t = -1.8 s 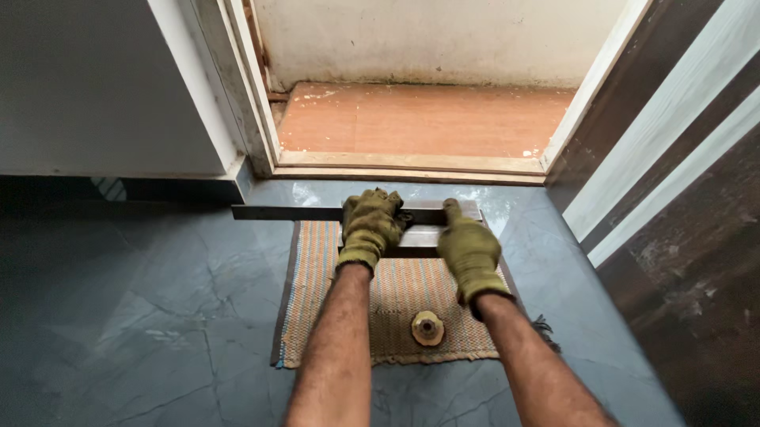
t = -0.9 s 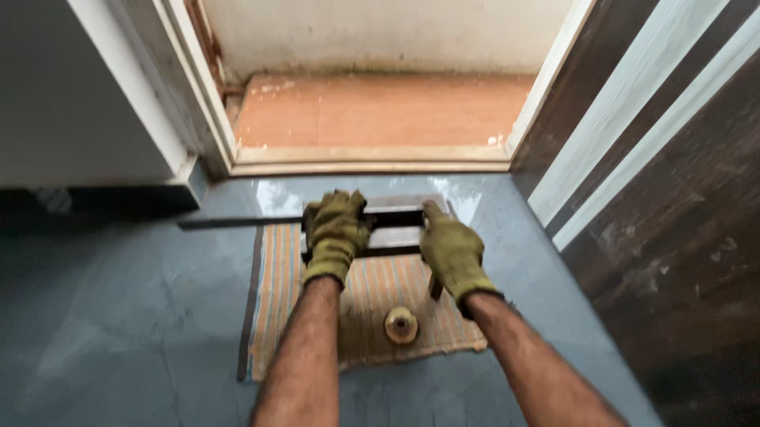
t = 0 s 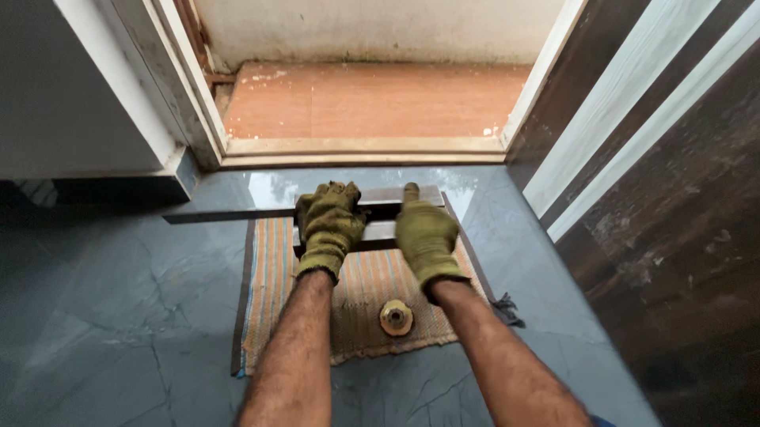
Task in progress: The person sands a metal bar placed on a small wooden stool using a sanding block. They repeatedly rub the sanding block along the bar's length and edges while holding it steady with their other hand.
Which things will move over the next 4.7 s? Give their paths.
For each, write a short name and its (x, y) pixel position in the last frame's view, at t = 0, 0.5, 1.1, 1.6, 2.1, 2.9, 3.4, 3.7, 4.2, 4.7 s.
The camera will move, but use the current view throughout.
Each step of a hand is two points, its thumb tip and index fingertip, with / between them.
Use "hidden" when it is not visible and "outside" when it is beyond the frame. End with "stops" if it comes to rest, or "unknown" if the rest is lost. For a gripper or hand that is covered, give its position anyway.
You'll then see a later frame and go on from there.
long flat metal bar: (291, 213) (291, 212) (293, 213) (290, 225) (296, 217) (292, 225) (291, 226) (289, 224) (293, 223) (310, 222)
narrow brown sanding block: (411, 196) (391, 198) (412, 194) (417, 202) (478, 219) (457, 179) (421, 190) (401, 204) (390, 215) (437, 204)
left hand: (359, 209)/(352, 197) (369, 209)/(355, 195) (361, 213)/(351, 204) (367, 219)/(355, 205) (367, 214)/(359, 204) (367, 220)/(356, 207) (373, 217)/(352, 210) (374, 217)/(353, 208) (364, 217)/(353, 215) (376, 217)/(371, 209)
right hand: (419, 212)/(418, 181) (404, 222)/(395, 190) (407, 210)/(412, 195) (415, 204)/(414, 195) (471, 231)/(476, 207) (445, 181)/(449, 162) (421, 208)/(419, 187) (405, 218)/(406, 214) (410, 229)/(394, 208) (429, 211)/(433, 204)

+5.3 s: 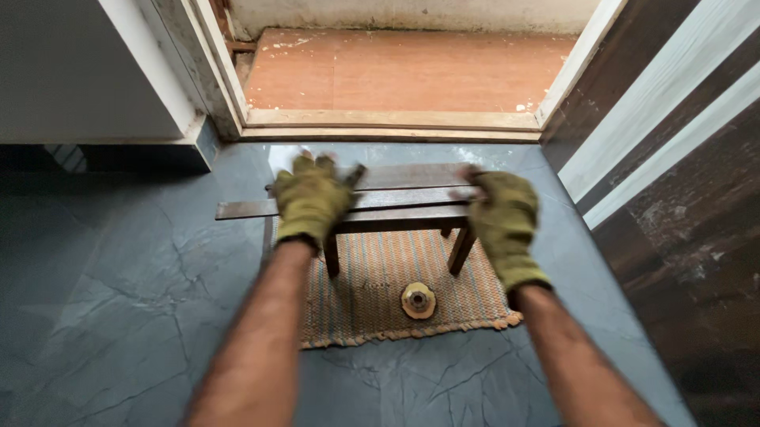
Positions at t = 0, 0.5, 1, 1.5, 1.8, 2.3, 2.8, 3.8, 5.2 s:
long flat metal bar: (354, 200) (343, 200) (358, 195) (357, 187) (356, 187) (344, 197) (343, 198) stops
narrow brown sanding block: (470, 176) (400, 191) (457, 173) (465, 166) (465, 166) (468, 154) (440, 189) (420, 192) (423, 196)
left hand: (355, 177)/(322, 165) (362, 177)/(334, 161) (260, 204)/(264, 182) (269, 191)/(257, 191) (272, 195)/(263, 180) (267, 192)/(268, 194) (279, 201)/(280, 196) (296, 197)/(302, 200) (302, 194)/(302, 199)
right hand: (474, 195)/(464, 179) (406, 194)/(400, 182) (467, 174)/(461, 166) (469, 162)/(465, 159) (471, 162)/(466, 160) (479, 157)/(473, 148) (438, 186)/(433, 183) (412, 196)/(414, 191) (421, 214)/(425, 196)

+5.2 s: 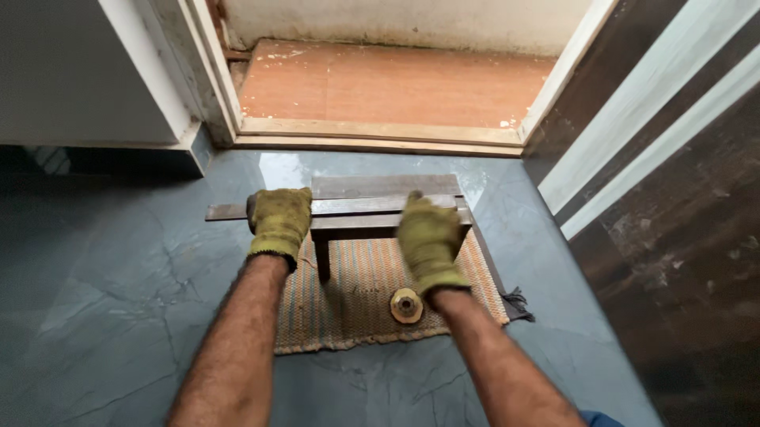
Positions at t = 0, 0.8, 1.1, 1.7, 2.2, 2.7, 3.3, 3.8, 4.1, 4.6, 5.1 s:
narrow brown sanding block: (416, 199) (447, 195) (443, 213) (372, 279) stops
round abrasive disc: (406, 306) (406, 306) (406, 306) (399, 310) (451, 200) (437, 198) (424, 206) (443, 202) (415, 215) (420, 215) (528, 211)
left hand: (298, 197)/(298, 203) (297, 191)/(291, 185) (410, 208)/(393, 195) (413, 204)/(402, 187) (410, 203)/(394, 175) (404, 206)/(393, 179) (385, 190)/(360, 175) (383, 183)/(357, 169) (382, 184)/(355, 171) (378, 178)/(352, 167) (377, 182)/(350, 174)
right hand: (413, 217)/(417, 200) (442, 223)/(438, 192) (442, 232)/(441, 204) (399, 316)/(396, 286) (442, 215)/(445, 183) (435, 203)/(432, 187) (411, 214)/(418, 192) (436, 205)/(442, 195) (409, 212)/(419, 202) (410, 216)/(421, 205) (552, 192)/(543, 193)

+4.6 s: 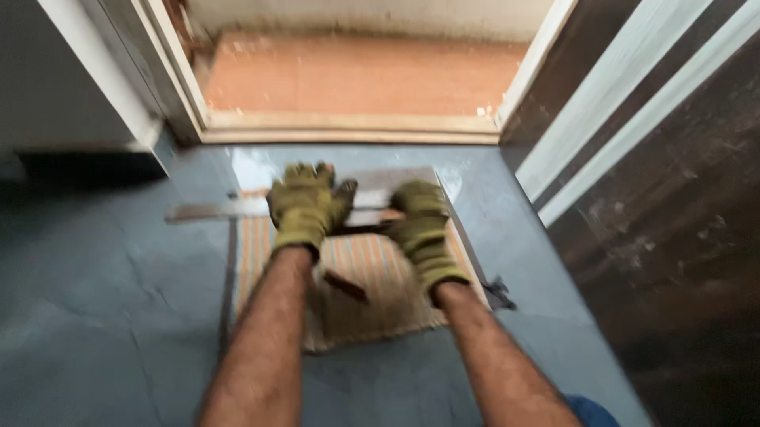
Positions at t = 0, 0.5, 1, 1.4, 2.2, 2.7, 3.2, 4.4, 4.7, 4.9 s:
long flat metal bar: (298, 205) (301, 208) (302, 206) (315, 210) (324, 206) (321, 204) (319, 205) (309, 160) (307, 164) (328, 162)
round abrasive disc: (395, 215) (503, 206) (387, 210) (381, 216) (386, 216) (388, 213) (400, 210) (328, 214) (352, 217) (386, 199)
left hand: (352, 179)/(325, 168) (352, 183)/(324, 176) (363, 204)/(348, 197) (351, 193)/(349, 190) (273, 182)/(258, 184) (270, 181)/(256, 184) (269, 183)/(259, 190) (304, 197)/(290, 222) (281, 224)/(267, 223) (278, 227)/(270, 222)
right hand: (387, 216)/(398, 203) (526, 186)/(518, 186) (382, 210)/(388, 197) (371, 214)/(376, 202) (354, 212)/(362, 209) (359, 209)/(371, 202) (397, 201)/(410, 194) (328, 212)/(330, 200) (350, 209)/(353, 198) (378, 188)/(381, 182)

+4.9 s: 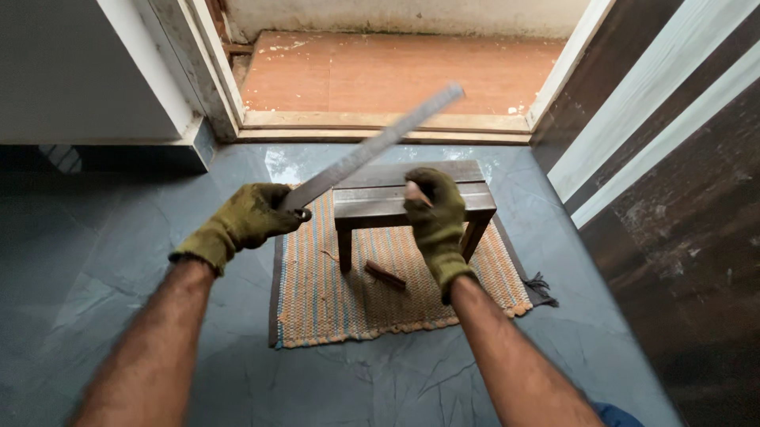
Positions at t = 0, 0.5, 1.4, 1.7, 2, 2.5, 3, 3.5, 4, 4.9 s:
long flat metal bar: (359, 158) (357, 182) (362, 185) (368, 188) (371, 192) (384, 191) (373, 188) stops
round abrasive disc: (418, 195) (449, 174) (448, 187) (459, 195) (401, 205) (432, 198) (456, 194) (378, 204) (363, 200) (410, 197)
left hand: (310, 220)/(301, 215) (293, 186)/(299, 185) (311, 199)/(297, 186) (316, 185)/(314, 184) (324, 193)/(320, 183) (356, 166)/(320, 187) (336, 163)/(315, 189) (343, 166)/(324, 189) (339, 164)/(324, 189) (338, 166)/(325, 197)
right hand: (408, 185)/(411, 179) (446, 168)/(448, 160) (439, 194)/(451, 173) (449, 198)/(461, 177) (397, 206)/(403, 181) (422, 209)/(431, 190) (453, 198)/(455, 177) (374, 215)/(373, 192) (363, 210)/(364, 188) (406, 198)/(409, 181)

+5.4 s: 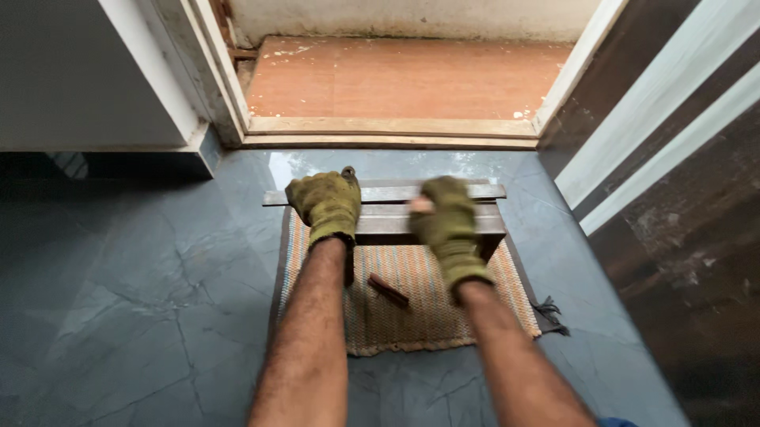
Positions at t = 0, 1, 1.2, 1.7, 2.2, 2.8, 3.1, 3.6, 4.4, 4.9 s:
long flat metal bar: (385, 193) (372, 182) (380, 189) (378, 191) (379, 193) (372, 194) (375, 191) (366, 190) stops
round abrasive disc: (422, 205) (463, 195) (456, 200) (445, 199) (390, 209) (375, 202) (460, 197) (454, 196) (366, 206) (367, 206)
left hand: (350, 169)/(334, 200) (318, 157)/(268, 151) (312, 167)/(262, 172) (313, 172)/(275, 172) (328, 175)/(308, 167) (362, 180)/(337, 180) (360, 176)/(336, 179) (350, 173)/(328, 178) (355, 177)/(332, 183) (357, 173)/(334, 179)
right hand: (418, 211)/(418, 193) (453, 204)/(451, 179) (447, 210)/(450, 185) (442, 204)/(442, 186) (394, 210)/(383, 197) (375, 211)/(370, 184) (456, 212)/(459, 183) (449, 206)/(448, 182) (367, 217)/(368, 197) (375, 224)/(374, 196)

